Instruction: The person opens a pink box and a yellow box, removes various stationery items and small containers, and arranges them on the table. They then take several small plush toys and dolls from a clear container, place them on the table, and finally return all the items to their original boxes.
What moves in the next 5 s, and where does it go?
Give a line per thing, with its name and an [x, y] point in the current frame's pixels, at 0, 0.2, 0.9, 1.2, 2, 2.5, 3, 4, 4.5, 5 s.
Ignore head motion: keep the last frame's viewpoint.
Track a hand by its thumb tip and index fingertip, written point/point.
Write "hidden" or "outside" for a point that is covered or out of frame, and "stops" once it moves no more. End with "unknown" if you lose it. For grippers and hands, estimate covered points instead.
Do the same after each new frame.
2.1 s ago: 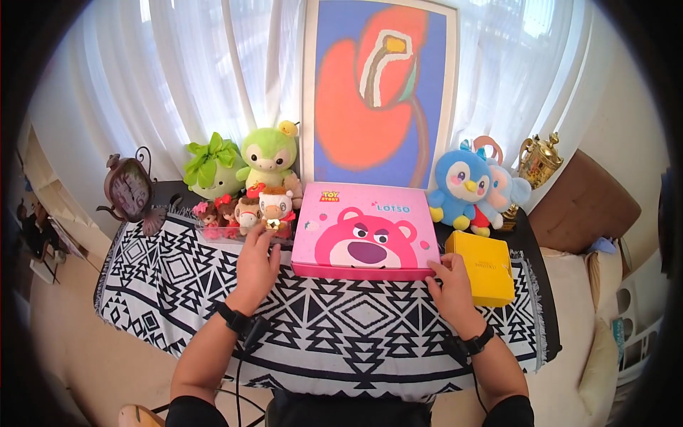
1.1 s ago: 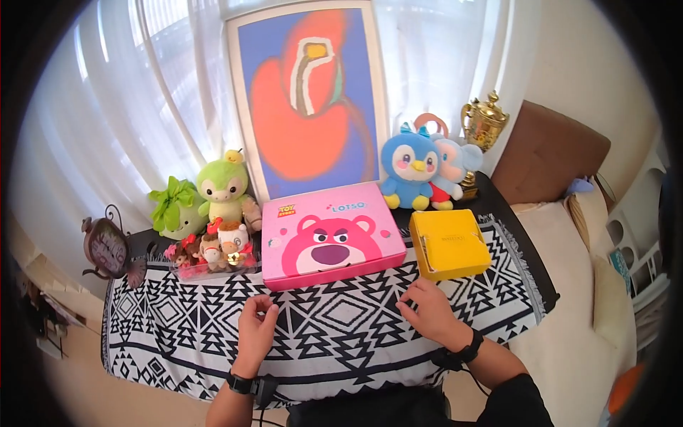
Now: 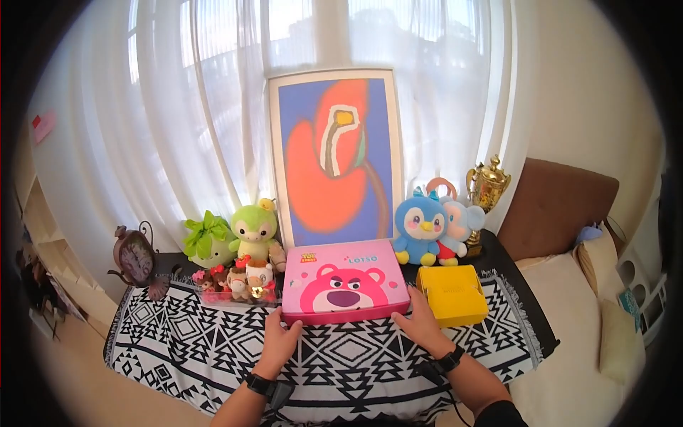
pink Lotso gift box: [345, 282] [343, 282] [342, 282] [342, 280] [338, 259] stops
round pink mini desk vacuum: hidden hidden hidden hidden [341, 267] [341, 266] [360, 274] [378, 346] stops
Lotso spiral notepad: hidden hidden hidden hidden [307, 287] [307, 287] [307, 287] [307, 292] [301, 286] [283, 357]
left hand: [298, 323]/[281, 308] [297, 320]/[282, 309] [286, 306]/[290, 304] [281, 297]/[285, 294] [322, 266]/[317, 262] [319, 262]/[317, 262] [322, 274]/[322, 271] [315, 279]/[302, 274] [314, 258]/[295, 266] [306, 331]/[301, 309]
right hand: [393, 316]/[409, 288] [390, 316]/[407, 290] [395, 309]/[406, 292] [397, 304]/[402, 283] [338, 273]/[350, 263] [336, 275]/[351, 255] [354, 290]/[359, 260] [347, 305]/[349, 285] [348, 306]/[348, 284] [347, 305]/[344, 282]

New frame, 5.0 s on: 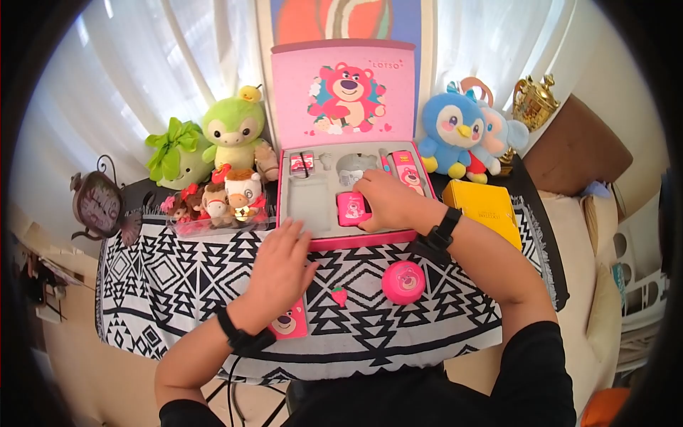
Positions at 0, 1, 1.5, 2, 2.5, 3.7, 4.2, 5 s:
pink pencil sharpener: [355, 208] [374, 325] stops
pink electric eraser pen: [385, 164] [385, 164] [398, 184] [398, 177] [434, 217] [443, 308] stops
small clear case of eraser refills: [302, 163] [302, 163] [305, 162] [308, 162] hidden [317, 298] [309, 287] [307, 286]
left hand: [314, 266]/[305, 237] [307, 197]/[300, 194] [299, 178]/[298, 165] [298, 169]/[314, 158] [300, 162]/[306, 155] [294, 318]/[289, 292] [304, 302]/[294, 289] [311, 305]/[299, 280]
right hand: [363, 225]/[359, 193] [380, 311]/[377, 282] [401, 223]/[398, 202] [408, 216]/[398, 198] [459, 251]/[459, 239] [330, 314]/[322, 287] [324, 296]/[306, 276] [328, 293]/[324, 288]

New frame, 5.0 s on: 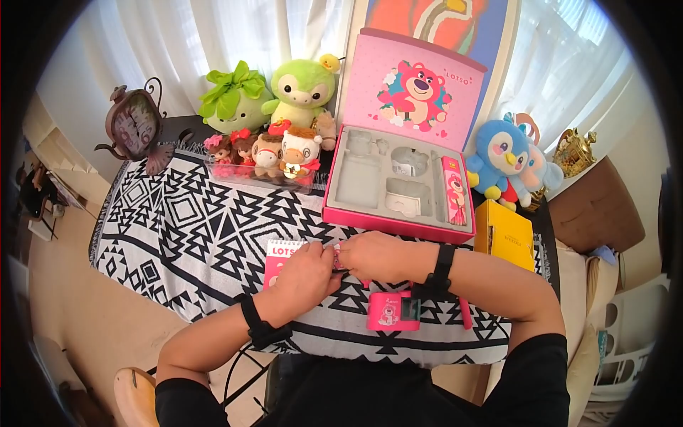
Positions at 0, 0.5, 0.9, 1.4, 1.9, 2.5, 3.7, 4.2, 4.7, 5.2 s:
left hand: [335, 278]/[331, 251] [334, 282]/[334, 256] [330, 283]/[336, 255] [331, 278]/[333, 251] [320, 265]/[324, 224] [313, 259]/[317, 247] [323, 263]/[321, 257] [321, 261]/[320, 257] unknown
right hand: [356, 271]/[352, 264] [361, 273]/[354, 269] [368, 277]/[355, 277] [373, 267]/[364, 252] [353, 263]/[346, 249] [341, 262]/[343, 249] [344, 257]/[341, 253] [343, 255]/[343, 252] [339, 259]/[340, 251] [344, 254]/[342, 250]

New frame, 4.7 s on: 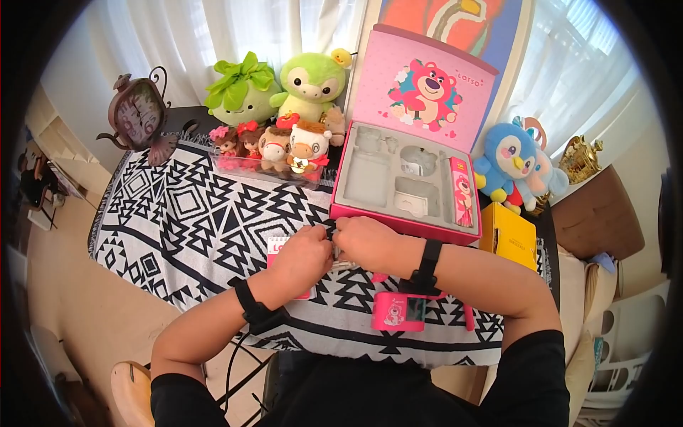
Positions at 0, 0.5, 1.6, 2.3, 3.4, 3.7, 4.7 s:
right hand: [345, 256]/[346, 249] [350, 251]/[348, 248] [363, 244]/[357, 239] [359, 249]/[360, 247] [359, 245]/[355, 243] [359, 238]/[355, 232] [404, 250]/[402, 242]

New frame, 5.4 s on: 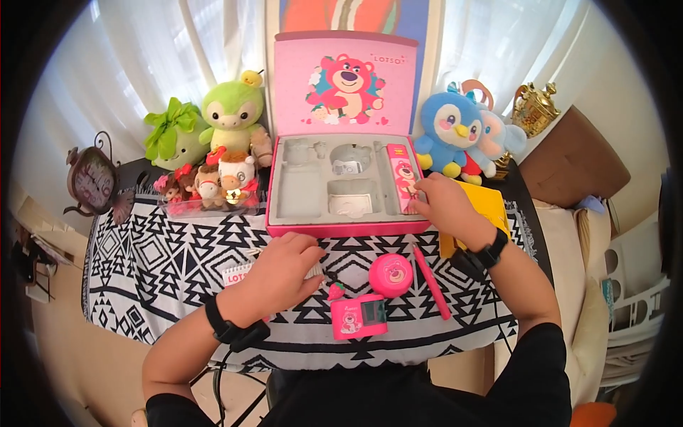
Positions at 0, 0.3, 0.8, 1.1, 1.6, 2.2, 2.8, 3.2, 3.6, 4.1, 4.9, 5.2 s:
yellow gift box: [480, 213] [480, 213] [480, 213] [480, 213] [480, 213] [480, 213] [480, 213] [475, 223] [479, 221] [480, 221] [490, 233] [499, 236]
round pink mini desk vacuum: [391, 274] [393, 274] [415, 291] [407, 302] stops
pink Lotso pencil carton: [404, 178] [402, 177] [404, 174] [416, 223] [441, 251] [385, 248] [373, 262] [402, 266] stops
bunch of pink pencils: hidden hidden hidden hidden hidden [455, 275] [457, 283] [474, 287] stops
left hand: [319, 281]/[323, 255] [382, 282]/[386, 250] [412, 312]/[418, 268] [413, 274]/[435, 223] [425, 229]/[441, 215] [354, 250]/[372, 223] [347, 274]/[362, 244] [454, 238]/[451, 219] [466, 211]/[457, 210] [470, 196]/[462, 195] unknown
right hand: [411, 204]/[418, 195] [396, 189]/[415, 186] [403, 181]/[418, 171] [426, 225]/[419, 218] [451, 265]/[436, 261] [467, 294]/[469, 296] [470, 303]/[475, 286] [511, 241]/[513, 232] [508, 230]/[504, 234] [509, 236]/[506, 239] [530, 263]/[530, 267] [542, 267]/[543, 265]

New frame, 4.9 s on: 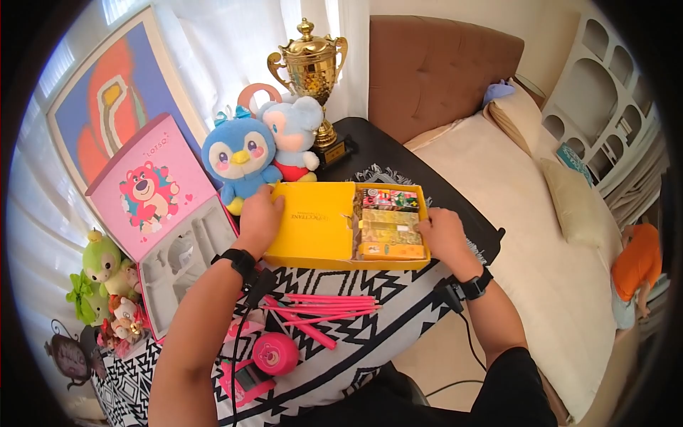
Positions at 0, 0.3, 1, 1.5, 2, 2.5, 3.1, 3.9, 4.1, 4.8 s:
small orange carton: [391, 251] [391, 251] [402, 237] [337, 282] [363, 282] stops
yellow patterned perfume package: [390, 226] [390, 226] [390, 226] [390, 226] [399, 225] [398, 212] [409, 281] [411, 293] stops
right hand: [419, 224]/[425, 226] [433, 223]/[437, 216] [415, 253]/[417, 233] [359, 292]/[354, 276] [411, 246]/[409, 222] [410, 233]/[406, 207] [432, 294]/[422, 277] [408, 225]/[409, 207] [405, 204]/[404, 190] [406, 201]/[409, 181]

